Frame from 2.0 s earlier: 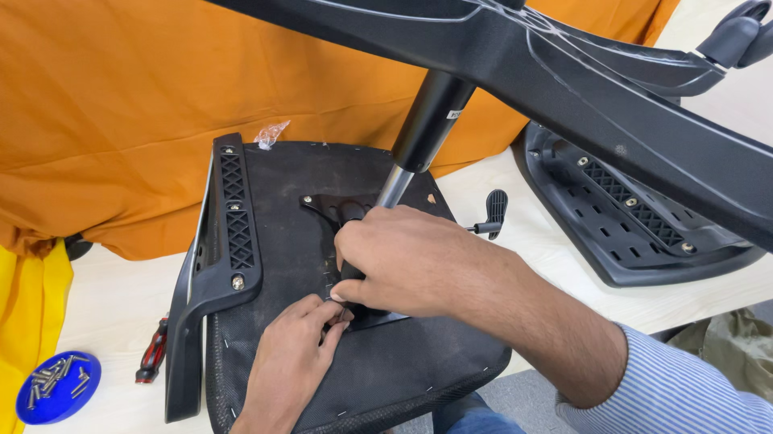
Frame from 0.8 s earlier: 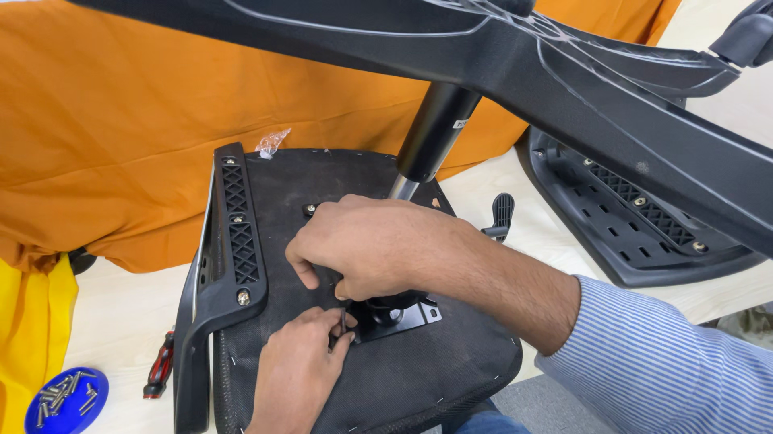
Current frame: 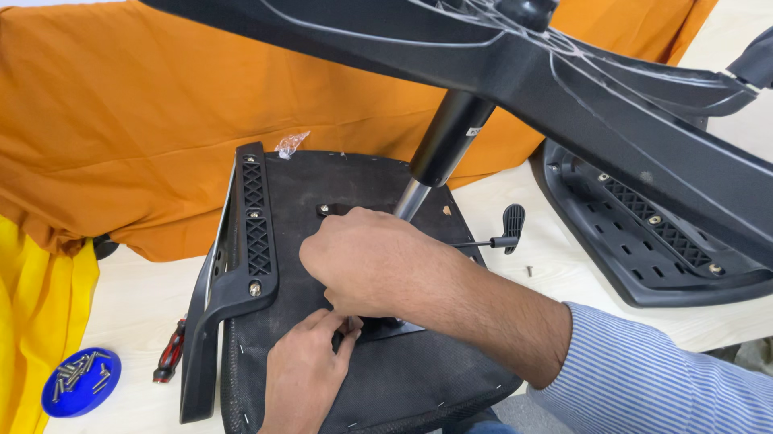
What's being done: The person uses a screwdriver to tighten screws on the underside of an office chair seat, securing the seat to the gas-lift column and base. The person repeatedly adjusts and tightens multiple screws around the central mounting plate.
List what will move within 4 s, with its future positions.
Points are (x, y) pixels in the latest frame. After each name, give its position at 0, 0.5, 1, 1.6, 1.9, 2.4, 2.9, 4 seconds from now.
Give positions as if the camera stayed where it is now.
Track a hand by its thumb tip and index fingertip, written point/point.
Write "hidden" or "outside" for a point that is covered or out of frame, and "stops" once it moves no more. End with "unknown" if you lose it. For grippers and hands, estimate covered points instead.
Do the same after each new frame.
black-handled screwdriver: (348, 318) (352, 290) (349, 311) (356, 305) (361, 292) (348, 321) (367, 291) (362, 277)
left hand: (354, 333)/(350, 326) (352, 343)/(345, 322) (352, 350)/(341, 337) (354, 343)/(340, 335) (359, 335)/(349, 327) (351, 345)/(357, 329) (348, 360)/(347, 326) (376, 251)/(393, 252)
right hand: (351, 294)/(350, 277) (367, 289)/(349, 303) (358, 300)/(335, 287) (361, 311)/(350, 296) (382, 283)/(354, 286) (354, 313)/(343, 279) (355, 304)/(364, 254) (359, 320)/(368, 294)

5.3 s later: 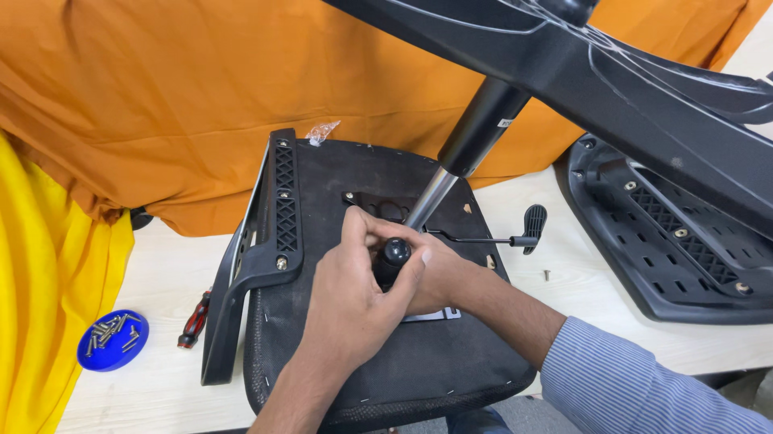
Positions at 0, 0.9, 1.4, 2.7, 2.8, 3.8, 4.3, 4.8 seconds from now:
black-handled screwdriver: (389, 265) (376, 255) (379, 285) (408, 271) (404, 264) (398, 239) (415, 268) (416, 254)
left hand: (423, 251)/(393, 234) (401, 242)/(389, 233) (417, 278)/(397, 257) (394, 256)/(420, 275) (403, 261)/(423, 262) (399, 233)/(417, 239) (433, 275)/(441, 249) (423, 234)/(450, 239)
right hand: (373, 304)/(354, 235) (367, 303)/(374, 290) (369, 301)/(364, 289) (374, 305)/(384, 308) (373, 307)/(381, 302) (382, 318)/(390, 316) (369, 317)/(375, 293) (370, 318)/(374, 313)

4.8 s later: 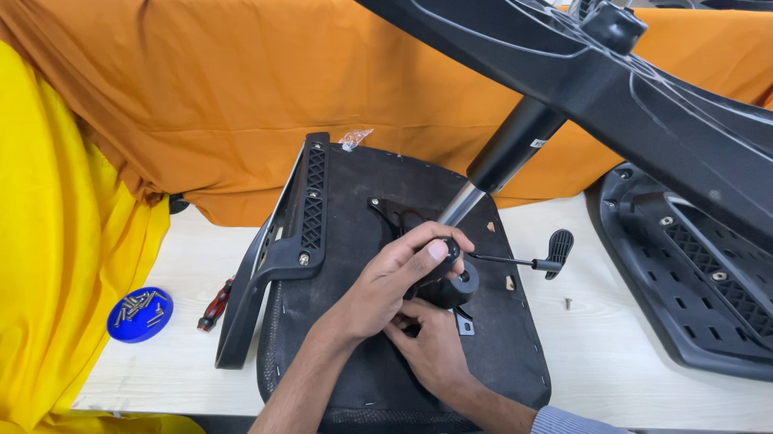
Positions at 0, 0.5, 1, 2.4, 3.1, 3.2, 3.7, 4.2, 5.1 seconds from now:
black-handled screwdriver: (432, 265) (410, 258) (416, 281) (498, 252) (523, 295) (517, 293) (485, 279) (457, 277) (469, 291)
black office chair seat with column and base: (443, 224) (443, 224) (443, 224) (443, 224) (439, 246) (438, 243) (449, 245) (442, 236) (442, 236)
left hand: (441, 245)/(468, 252) (441, 246)/(448, 222) (450, 307)/(433, 243) (403, 306)/(405, 291) (473, 301)/(464, 264) (475, 296)/(463, 262) (409, 319)/(400, 293) (384, 324)/(389, 316) (388, 323)/(388, 316)
right hand: (381, 324)/(386, 320) (381, 325)/(384, 317) (424, 271)/(421, 272) (513, 274)/(509, 262) (554, 320)/(532, 312) (546, 315)/(525, 306) (508, 302)/(494, 286) (477, 290)/(477, 272) (488, 305)/(477, 282)

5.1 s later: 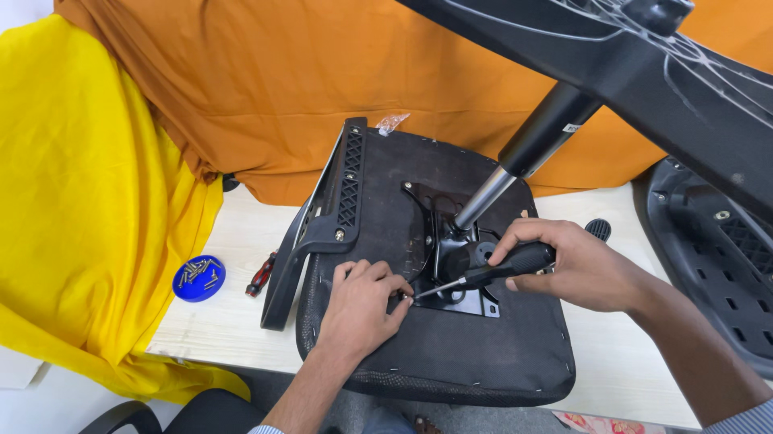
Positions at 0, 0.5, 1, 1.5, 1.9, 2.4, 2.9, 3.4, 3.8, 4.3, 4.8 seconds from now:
black-handled screwdriver: (483, 275) (479, 274) (458, 272) (445, 265) (448, 265) (448, 267) (452, 265) (455, 276) (464, 273) stops
right hand: (501, 290)/(492, 267) (479, 283)/(472, 263) (471, 287)/(459, 268) (447, 278)/(451, 259) (454, 278)/(459, 261) (441, 279)/(439, 251) (449, 277)/(455, 250) (455, 284)/(453, 267) (469, 272)/(483, 266) (462, 256)/(481, 260) (457, 263)/(479, 259)

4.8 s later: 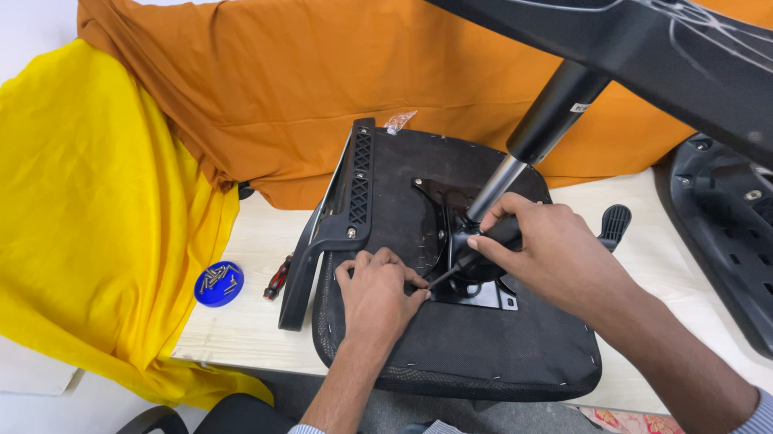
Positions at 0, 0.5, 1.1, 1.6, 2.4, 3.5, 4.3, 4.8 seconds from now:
black-handled screwdriver: (472, 254) (467, 252) (465, 225) (460, 219) (465, 227) (466, 247) stops
left hand: (423, 300)/(419, 289) (419, 294)/(419, 284) (352, 218)/(325, 231) (349, 226)/(332, 236) (348, 256)/(341, 275) (374, 285)/(390, 276) (382, 309)/(378, 302) (382, 309)/(381, 300)
right hand: (469, 246)/(492, 242) (460, 241)/(482, 230) (483, 217)/(491, 217) (474, 212)/(489, 207) (487, 215)/(499, 209) (489, 220)/(494, 218) (486, 223)/(492, 219) (483, 223)/(488, 220)

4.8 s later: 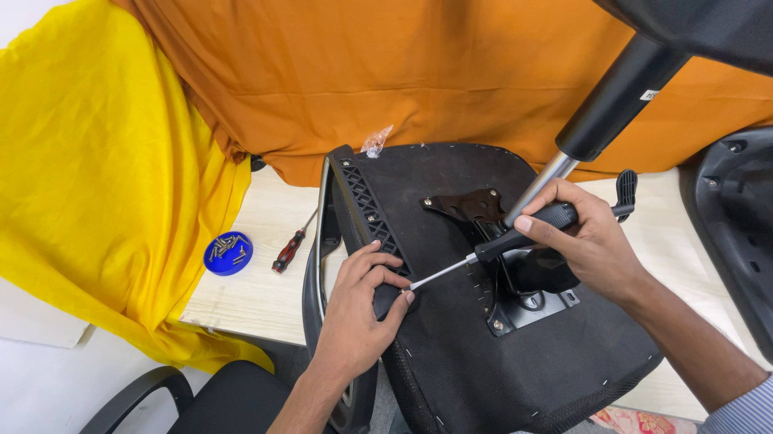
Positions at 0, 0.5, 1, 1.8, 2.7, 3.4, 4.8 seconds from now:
black-handled screwdriver: (495, 247) (473, 235) (457, 237) (455, 227) (434, 231) (464, 237) (465, 224)
right hand: (521, 221)/(526, 220) (470, 223)/(494, 205) (452, 233)/(486, 198) (443, 220)/(450, 204) (424, 224)/(421, 185) (478, 246)/(471, 221) (455, 215)/(466, 188)

